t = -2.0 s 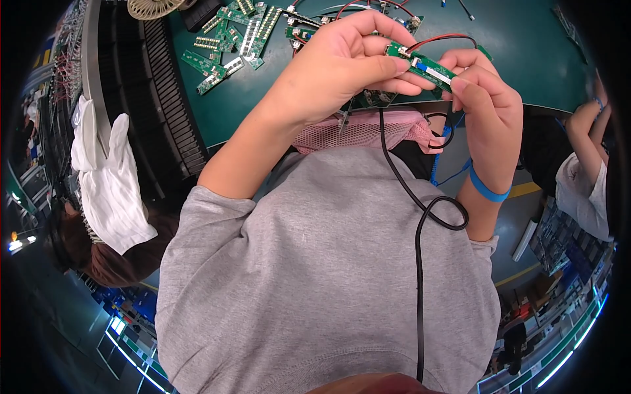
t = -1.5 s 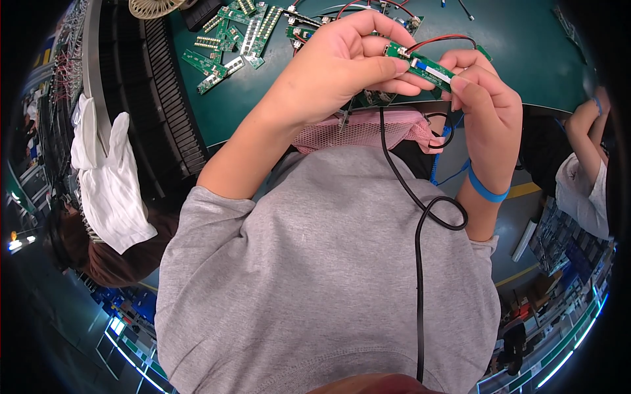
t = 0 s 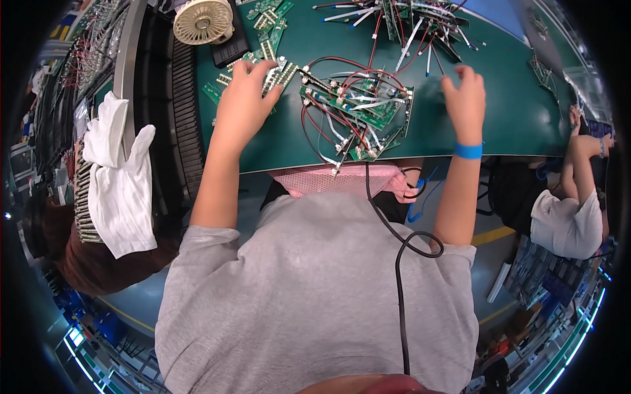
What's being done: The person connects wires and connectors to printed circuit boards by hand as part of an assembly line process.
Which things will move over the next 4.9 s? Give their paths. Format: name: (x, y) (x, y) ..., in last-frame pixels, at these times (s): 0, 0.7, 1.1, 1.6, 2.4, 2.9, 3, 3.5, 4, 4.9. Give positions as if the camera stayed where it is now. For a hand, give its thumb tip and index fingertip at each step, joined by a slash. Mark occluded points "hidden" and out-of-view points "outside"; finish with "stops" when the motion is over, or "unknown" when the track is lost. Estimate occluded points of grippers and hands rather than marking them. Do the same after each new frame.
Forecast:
narrow green circuit board: hidden hidden (267, 83) (280, 79) (310, 72) (360, 95) (374, 98) (396, 117) (393, 125) (391, 129)
green circuit board with wires and ribbon cable: hidden hidden hidden (471, 45) (499, 60) (434, 137) (411, 149) hidden hidden (405, 150)
green circuit board with wires and ribbon cable: hidden hidden (452, 56) (442, 61) (439, 74) stops
left hand: (282, 88)/(274, 68) (263, 85)/(261, 69) (255, 81)/(265, 75) (277, 80)/(280, 71) (314, 79)/(311, 63) (366, 104)/(377, 85) (378, 108)/(386, 78) (384, 128)/(405, 98) (387, 132)/(395, 111) (390, 141)/(388, 122)
right hand: (450, 77)/(460, 69) (480, 32)/(473, 24) (493, 17)/(484, 10) (499, 47)/(494, 39) (555, 63)/(558, 57) (501, 90)/(494, 62) (452, 103)/(444, 76) (403, 124)/(401, 126) (396, 132)/(399, 134) (427, 161)/(424, 147)

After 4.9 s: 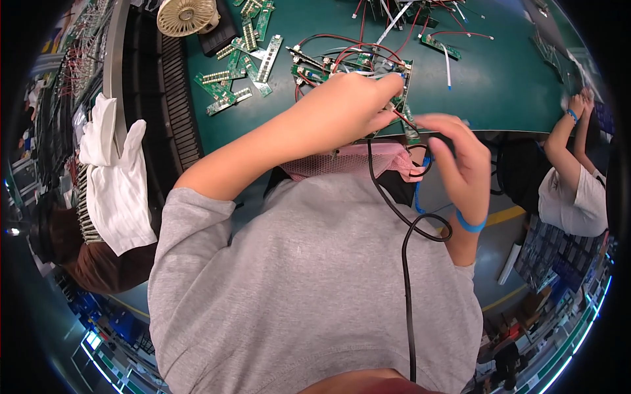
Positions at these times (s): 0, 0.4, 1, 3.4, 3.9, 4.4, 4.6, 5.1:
narrow green circuit board: (392, 104) (395, 109) (370, 93) (383, 111) (383, 111) (370, 82) (357, 77) hidden
green circuit board with wires and ribbon cable: (409, 126) (411, 123) (412, 144) (407, 157) (406, 158) (407, 139) (394, 103) (391, 104)
left hand: (392, 118)/(389, 97) (396, 123)/(397, 99) (378, 105)/(385, 76) unknown
right hand: (433, 138)/(429, 123) (441, 117)/(445, 109) (429, 116)/(421, 117) (412, 127)/(407, 135) (411, 127)/(406, 135) (412, 95)/(412, 97) (468, 57)/(463, 56) (472, 20)/(475, 23)

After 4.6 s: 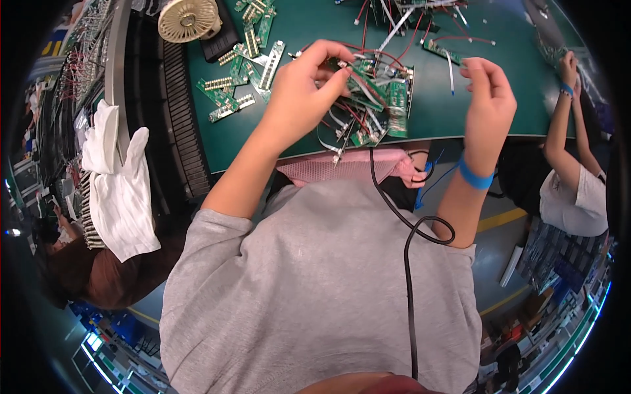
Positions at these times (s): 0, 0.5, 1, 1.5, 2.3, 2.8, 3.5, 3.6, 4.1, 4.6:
narrow green circuit board: (271, 65) (278, 51) (286, 35) (399, 104) (420, 108) (412, 146) (401, 113) (391, 113) (376, 111) (396, 125)
green circuit board with wires and ribbon cable: (442, 51) (445, 47) (460, 68) (452, 89) (431, 138) (434, 147) (432, 138) (433, 143) (413, 162) (412, 172)
left hand: (346, 75)/(349, 59) (284, 57)/(266, 49) (285, 41)/(285, 40) (396, 113)/(406, 86) (409, 122)/(424, 95) (413, 125)/(416, 101) (398, 127)/(403, 102) (401, 118)/(403, 92) (391, 97)/(392, 69) (394, 103)/(385, 80)
right hand: (472, 63)/(466, 62) (475, 24)/(478, 28) (500, 40)/(483, 30) (418, 109)/(411, 115) (430, 112)/(427, 124) (436, 117)/(435, 137) (464, 104)/(449, 97) (454, 109)/(444, 109) (422, 123)/(416, 131) (426, 137)/(415, 139)

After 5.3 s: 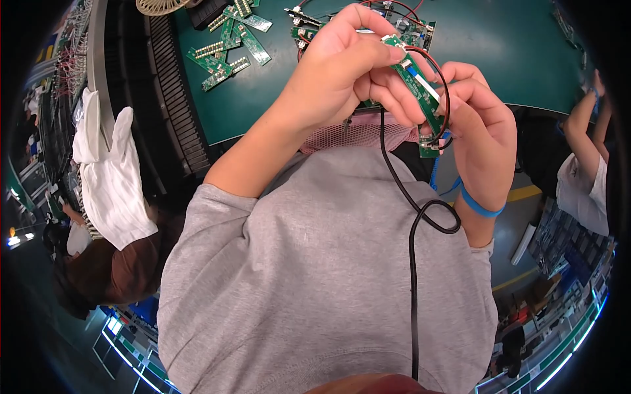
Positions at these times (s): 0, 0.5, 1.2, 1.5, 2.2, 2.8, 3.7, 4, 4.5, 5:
narrow green circuit board: (416, 82) (415, 81) (416, 82) (415, 82) (414, 83) (413, 83) (365, 10) hidden hidden hidden
green circuit board with wires and ribbon cable: (429, 141) (427, 141) (425, 143) (426, 142) (424, 145) (421, 139) (397, 77) (404, 62) hidden hidden
narrow green circuit board: hidden hidden hidden hidden hidden hidden outside (234, 0) (241, 3) outside
left hand: (383, 42)/(393, 29) (393, 38)/(392, 18) (398, 44)/(404, 25) (405, 57)/(399, 27) (388, 53)/(396, 31) (408, 90)/(408, 60) (355, 3)/outside (298, 10)/outside (271, 31)/(262, 21) (248, 4)/(234, 13)
right hand: (450, 98)/(441, 102) (450, 96)/(440, 101) (449, 101)/(439, 103) (448, 101)/(440, 103) (445, 104)/(439, 108) (444, 104)/(437, 104) (416, 28)/(411, 28) outside/(453, 4) unknown

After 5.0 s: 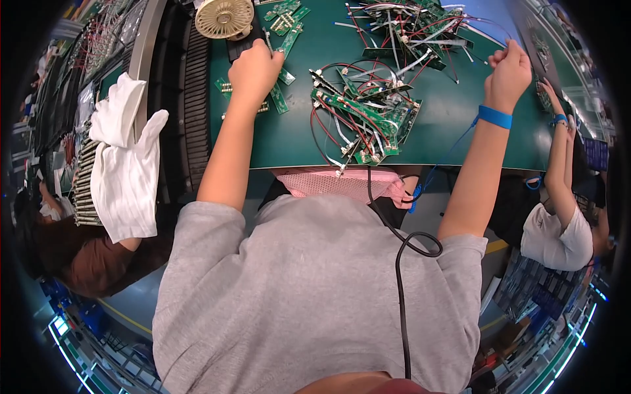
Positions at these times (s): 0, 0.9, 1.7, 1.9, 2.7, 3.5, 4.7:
narrow green circuit board: (268, 42) (343, 69) (399, 121) (406, 119) (410, 122) (392, 129) (386, 132)
green circuit board with wires and ribbon cable: hidden (471, 119) (419, 146) (419, 149) (419, 159) (414, 143) (405, 173)
left hand: (278, 54)/(263, 58) (325, 66)/(316, 74) (398, 123)/(404, 83) (400, 131)/(415, 95) (390, 141)/(409, 106) (392, 137)/(389, 117) (380, 121)/(377, 112)
right hand: (518, 45)/(511, 44) (556, 121)/(547, 111) (426, 122)/(413, 115) (418, 127)/(412, 126) (408, 130)/(403, 134) (423, 147)/(426, 146) (413, 146)/(409, 150)

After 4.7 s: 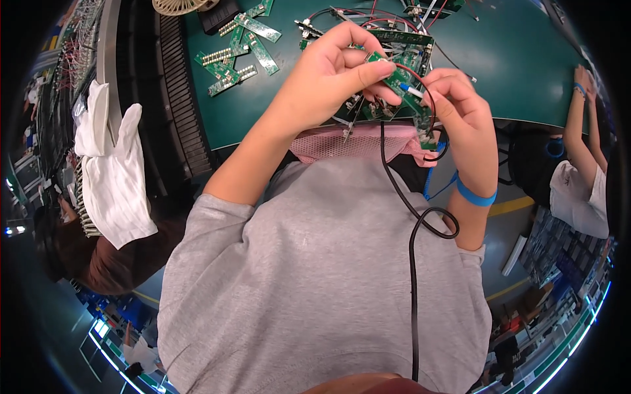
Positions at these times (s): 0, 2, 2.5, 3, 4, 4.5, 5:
narrow green circuit board: (393, 77) (401, 84) (401, 83) (399, 82) (399, 86) (395, 88) (346, 19)
green circuit board with wires and ribbon cable: (425, 128) (416, 137) (416, 140) (415, 141) (415, 140) (416, 139) (396, 112)
left hand: (385, 65)/(381, 55) (388, 73)/(387, 61) (387, 72)/(387, 60) (385, 71)/(385, 59) (387, 75)/(386, 64) (390, 84)/(384, 65) (351, 23)/outside
right hand: (431, 94)/(427, 99) (426, 98)/(424, 101) (427, 98)/(424, 100) (427, 99)/(422, 100) (426, 100)/(423, 102) (421, 100)/(419, 100) (452, 77)/(443, 81)

